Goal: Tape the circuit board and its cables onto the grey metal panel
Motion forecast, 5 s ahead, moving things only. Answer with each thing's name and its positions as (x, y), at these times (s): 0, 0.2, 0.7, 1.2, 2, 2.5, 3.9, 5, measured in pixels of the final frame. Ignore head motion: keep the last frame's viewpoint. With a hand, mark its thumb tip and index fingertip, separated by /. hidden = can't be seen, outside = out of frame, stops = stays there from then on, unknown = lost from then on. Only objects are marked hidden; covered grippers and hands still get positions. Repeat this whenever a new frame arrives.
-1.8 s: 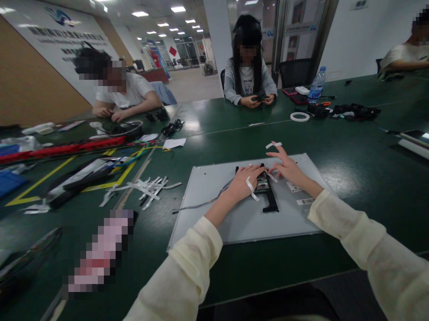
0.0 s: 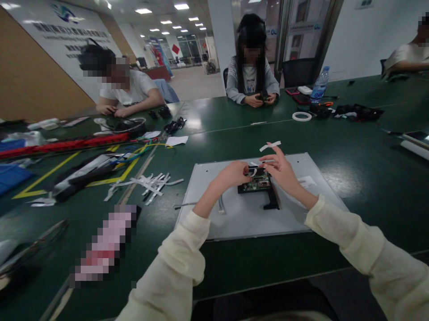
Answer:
white tape strip: (270, 145) (271, 144) (267, 148) (271, 144) (278, 172) (282, 172) (228, 181) (226, 181)
white tape strip: (253, 170) (255, 168) (255, 166) (263, 168) (275, 195) stops
left hand: (251, 179)/(249, 176) (249, 179)/(249, 179) (248, 176)/(249, 179) (263, 173)/(268, 170) (267, 193)/(268, 191) (261, 195)/(260, 189) (228, 172)/(228, 174) (227, 175)/(226, 174)
right hand: (265, 165)/(269, 143) (266, 164)/(270, 142) (261, 169)/(264, 146) (267, 169)/(271, 142) (284, 189)/(276, 168) (286, 189)/(281, 165) (236, 201)/(230, 180) (237, 201)/(228, 197)

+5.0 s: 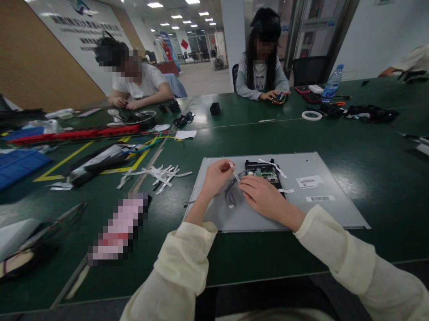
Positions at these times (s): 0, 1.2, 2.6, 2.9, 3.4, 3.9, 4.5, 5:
white tape strip: (235, 174) (236, 178) (236, 179) (237, 181) (236, 182) (237, 183) (237, 183) (236, 178)
left hand: (236, 169)/(235, 167) (238, 173)/(239, 168) (235, 173)/(227, 156) (235, 172)/(225, 155) (234, 168)/(222, 153) (235, 172)/(224, 152) (234, 176)/(225, 155) (222, 166)/(215, 149)
right hand: (245, 194)/(236, 190) (240, 204)/(234, 196) (239, 205)/(233, 198) (239, 206)/(233, 199) (238, 208)/(234, 204) (239, 210)/(237, 209) (240, 208)/(237, 208) (237, 232)/(219, 214)

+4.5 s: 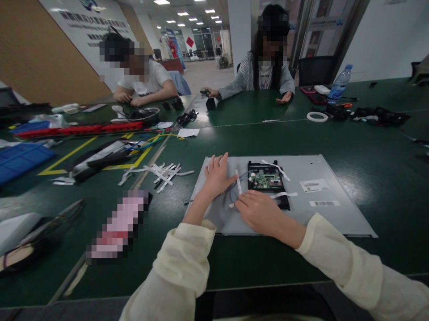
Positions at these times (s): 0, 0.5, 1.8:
grey metal panel: (273, 194) (275, 193) (346, 177)
circuit board on black bracket with cables: (266, 179) (267, 179) (336, 157)
white tape strip: (239, 183) (239, 179) (314, 145)
white tape strip: (284, 194) (284, 194) (337, 177)
left hand: (236, 177)/(228, 154) (224, 166)/(217, 148) (230, 171)/(227, 155)
right hand: (241, 211)/(238, 210) (238, 236)/(219, 216) (286, 164)/(278, 158)

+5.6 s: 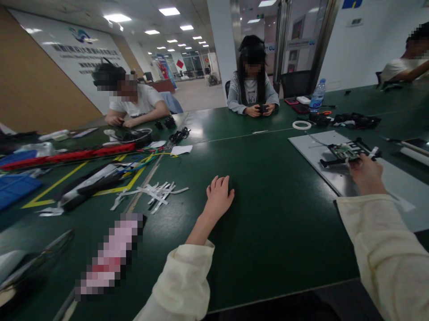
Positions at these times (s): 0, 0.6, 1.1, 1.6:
circuit board on black bracket with cables: hidden (288, 166) (278, 175) (276, 181)
white tape strip: hidden (258, 162) (248, 174) (247, 185)
white tape strip: hidden (301, 143) (289, 151) (281, 157)
left hand: (232, 190)/(230, 177) (231, 189)/(230, 175) (241, 182)/(237, 165) (243, 182)/(244, 182)

